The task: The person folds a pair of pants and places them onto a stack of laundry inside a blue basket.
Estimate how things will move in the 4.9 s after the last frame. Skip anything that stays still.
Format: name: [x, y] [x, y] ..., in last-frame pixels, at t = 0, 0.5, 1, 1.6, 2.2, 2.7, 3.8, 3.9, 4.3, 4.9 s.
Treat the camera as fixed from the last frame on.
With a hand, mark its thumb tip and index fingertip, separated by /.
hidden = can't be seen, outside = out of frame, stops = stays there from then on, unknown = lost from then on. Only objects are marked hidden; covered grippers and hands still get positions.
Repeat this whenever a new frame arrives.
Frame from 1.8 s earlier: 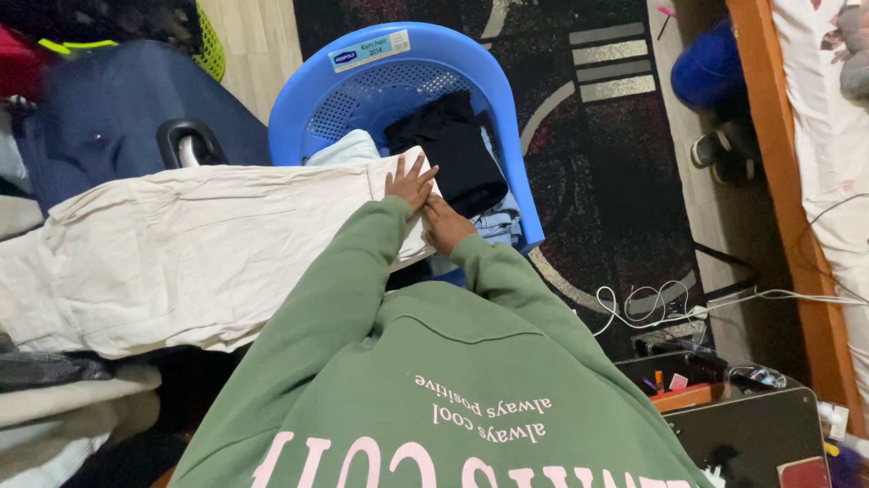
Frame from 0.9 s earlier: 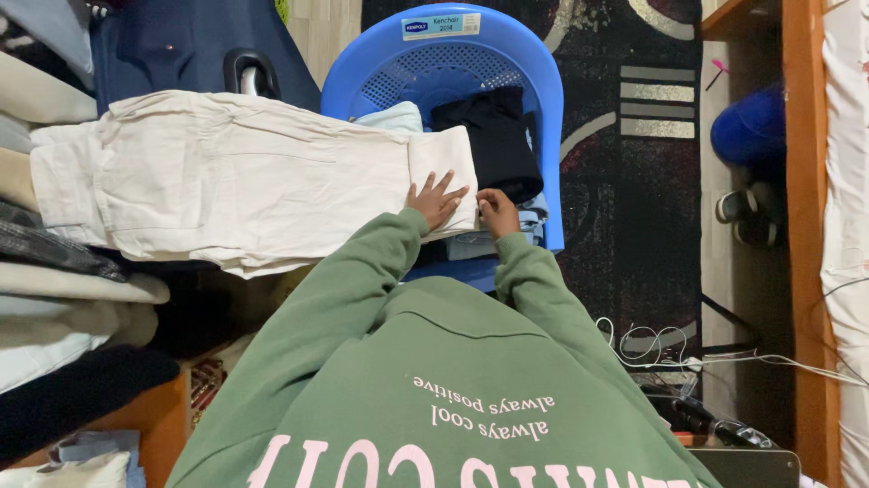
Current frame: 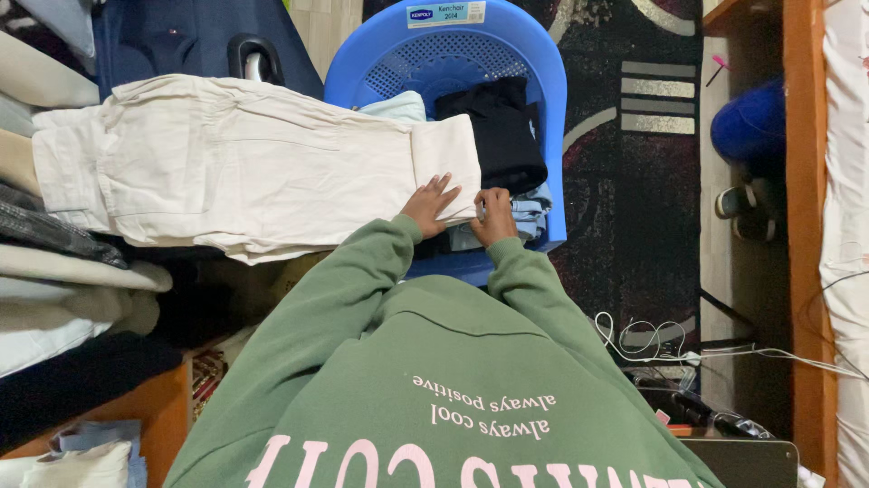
left hand: [442, 225]/[460, 187] [439, 212]/[457, 188] [437, 211]/[455, 191] [430, 212]/[449, 190] [416, 213]/[411, 208] [426, 224]/[421, 217] [428, 220]/[423, 215] [428, 220]/[423, 215] [426, 225]/[424, 220] [432, 239]/[425, 194]
right hand: [473, 218]/[480, 199] [460, 222]/[472, 202] [460, 217]/[461, 210] [459, 220]/[464, 219] [441, 209]/[435, 196] [441, 183]/[430, 172] [426, 190]/[423, 172] [428, 191]/[425, 173] [430, 194]/[425, 172] [435, 185]/[431, 166]

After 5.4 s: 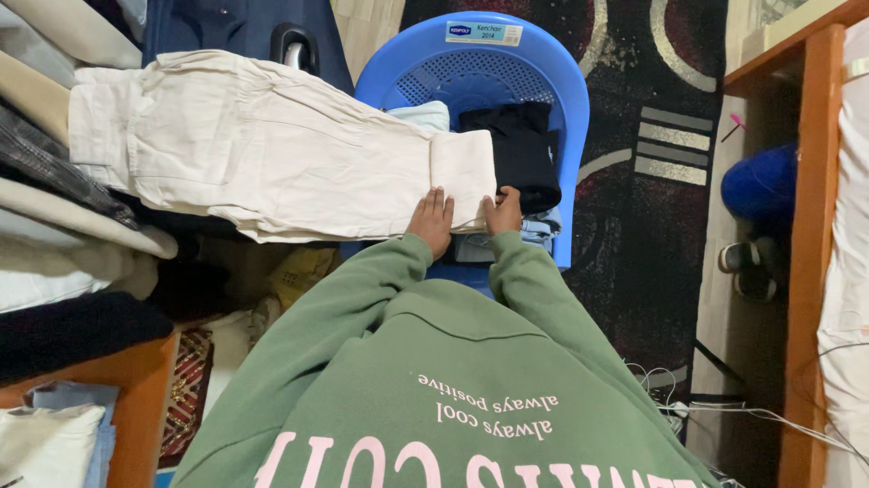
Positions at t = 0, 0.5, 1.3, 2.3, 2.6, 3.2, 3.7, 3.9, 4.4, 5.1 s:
cream cargo pants: [280, 152] [281, 149] [266, 149] [258, 149] [255, 146] [257, 149] [253, 148] [252, 149] [266, 155] [271, 155]
left hand: [442, 229]/[447, 198] [449, 225]/[453, 191] [411, 173]/[428, 180] [382, 196]/[369, 189] [395, 205]/[369, 179] [397, 219]/[399, 187] [403, 221]/[408, 193] [412, 217]/[415, 192] [432, 227]/[438, 198] [442, 221]/[449, 202]
right hand: [486, 198]/[505, 188] [478, 187]/[492, 181] [426, 193]/[439, 173] [426, 217]/[417, 199] [424, 206]/[422, 182] [419, 201]/[425, 185] [418, 198]/[420, 189] [425, 190]/[421, 190] [440, 185]/[436, 182] [451, 188]/[448, 184]

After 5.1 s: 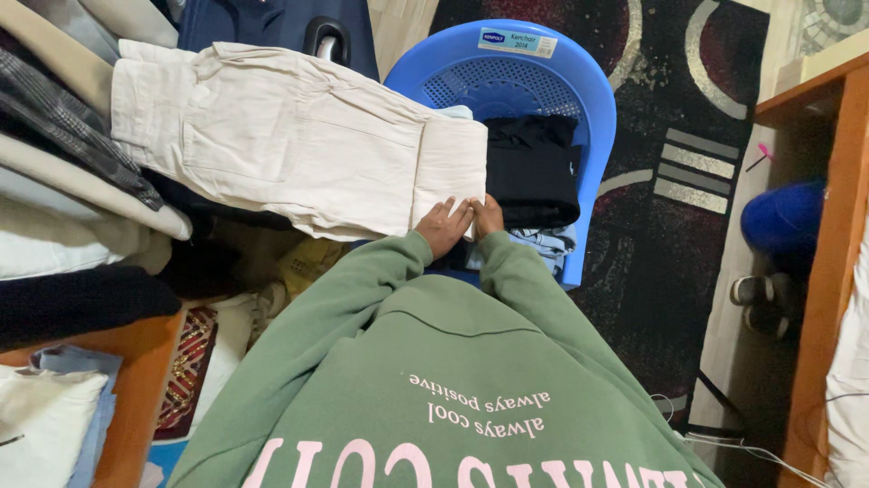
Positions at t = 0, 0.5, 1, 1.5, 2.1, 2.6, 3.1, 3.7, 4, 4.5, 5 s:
cream cargo pants: [300, 141] [293, 141] [294, 139] [294, 140] [291, 146] [286, 153] [287, 151] [294, 152] [298, 147] stops
left hand: [459, 224]/[468, 207] [436, 235]/[458, 206] [440, 219]/[452, 190] [466, 211]/[466, 195] [469, 203]/[471, 181] [473, 198]/[476, 170] [474, 197]/[475, 162] [459, 199]/[458, 174] [453, 206]/[449, 180] [439, 226]/[432, 195] [439, 242]/[427, 209]
right hand: [471, 193]/[468, 189] [467, 201]/[470, 187] [443, 205]/[447, 188] [443, 227]/[442, 207] [444, 240]/[444, 224] [447, 240]/[442, 223] [449, 236]/[441, 218] [448, 241]/[442, 215] [450, 233]/[445, 211] [451, 226]/[448, 205] [453, 224]/[447, 203]

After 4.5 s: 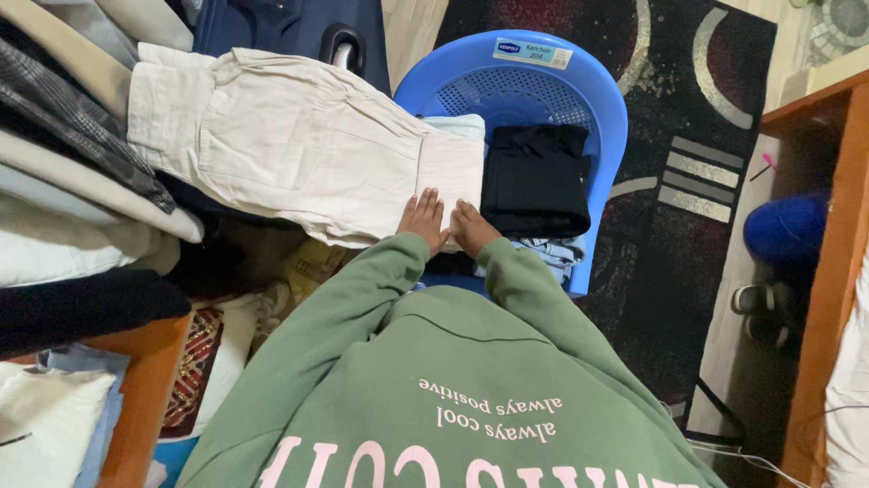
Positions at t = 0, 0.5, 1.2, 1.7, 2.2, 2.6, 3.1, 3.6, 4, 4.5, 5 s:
left hand: [447, 231]/[440, 200] [446, 247]/[435, 213] [447, 243]/[436, 208] [448, 230]/[441, 198] [447, 204]/[442, 177] [447, 186]/[442, 172] [450, 176]/[463, 151] [454, 173]/[468, 147] [457, 198]/[479, 174] [462, 210]/[481, 193] [459, 210]/[482, 185]

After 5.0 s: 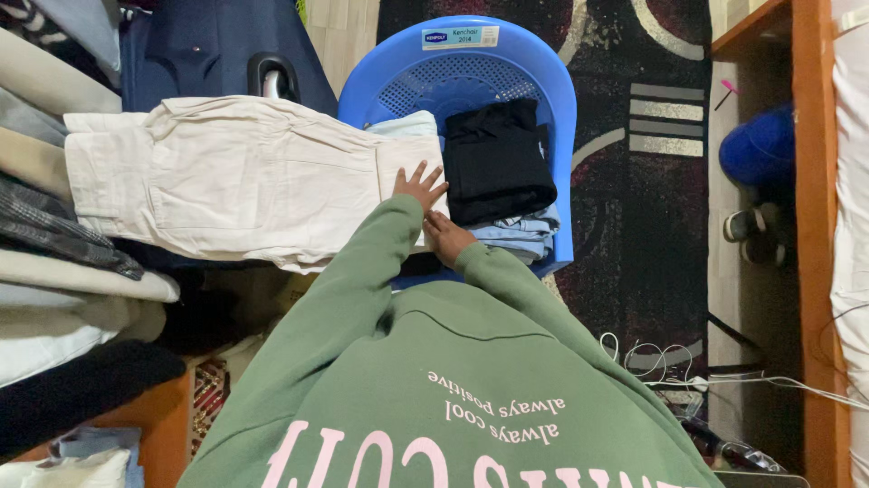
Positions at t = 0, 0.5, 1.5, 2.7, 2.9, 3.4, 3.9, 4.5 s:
left hand: [431, 214]/[447, 183] [430, 196]/[445, 172] [421, 177]/[441, 158] [428, 232]/[445, 220] [431, 231]/[440, 217] [423, 237]/[424, 213] [415, 235]/[410, 209] [420, 252]/[406, 201]
right hand: [439, 239]/[425, 221] [437, 242]/[422, 225] [438, 242]/[424, 229] [445, 228]/[443, 224] [440, 228]/[436, 217] [431, 226]/[425, 219] stops

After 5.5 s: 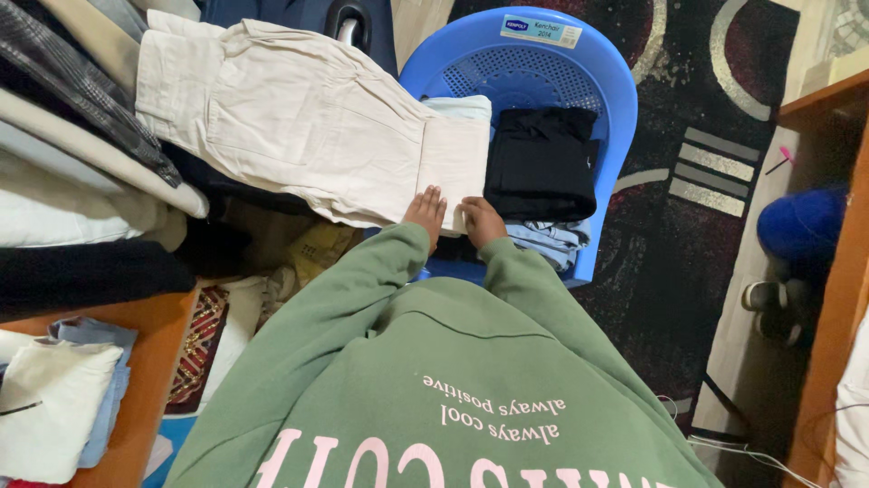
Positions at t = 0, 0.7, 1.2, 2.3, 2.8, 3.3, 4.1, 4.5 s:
cream cargo pants: [312, 121] [311, 121] [313, 123] [377, 141] [457, 178] [474, 177] stops
left hand: [433, 242]/[443, 197] [444, 239]/[446, 201] [441, 236]/[445, 193] [507, 234]/[525, 189] [515, 245]/[535, 199] [531, 241]/[553, 193] [516, 239]/[538, 211] [490, 252]/[511, 207]
right hand: [469, 216]/[461, 208] [460, 203]/[476, 190] [461, 198]/[468, 196] [545, 209]/[549, 206] [554, 219]/[560, 214] [576, 213]/[581, 205] [555, 233]/[589, 213] [524, 233]/[551, 205]

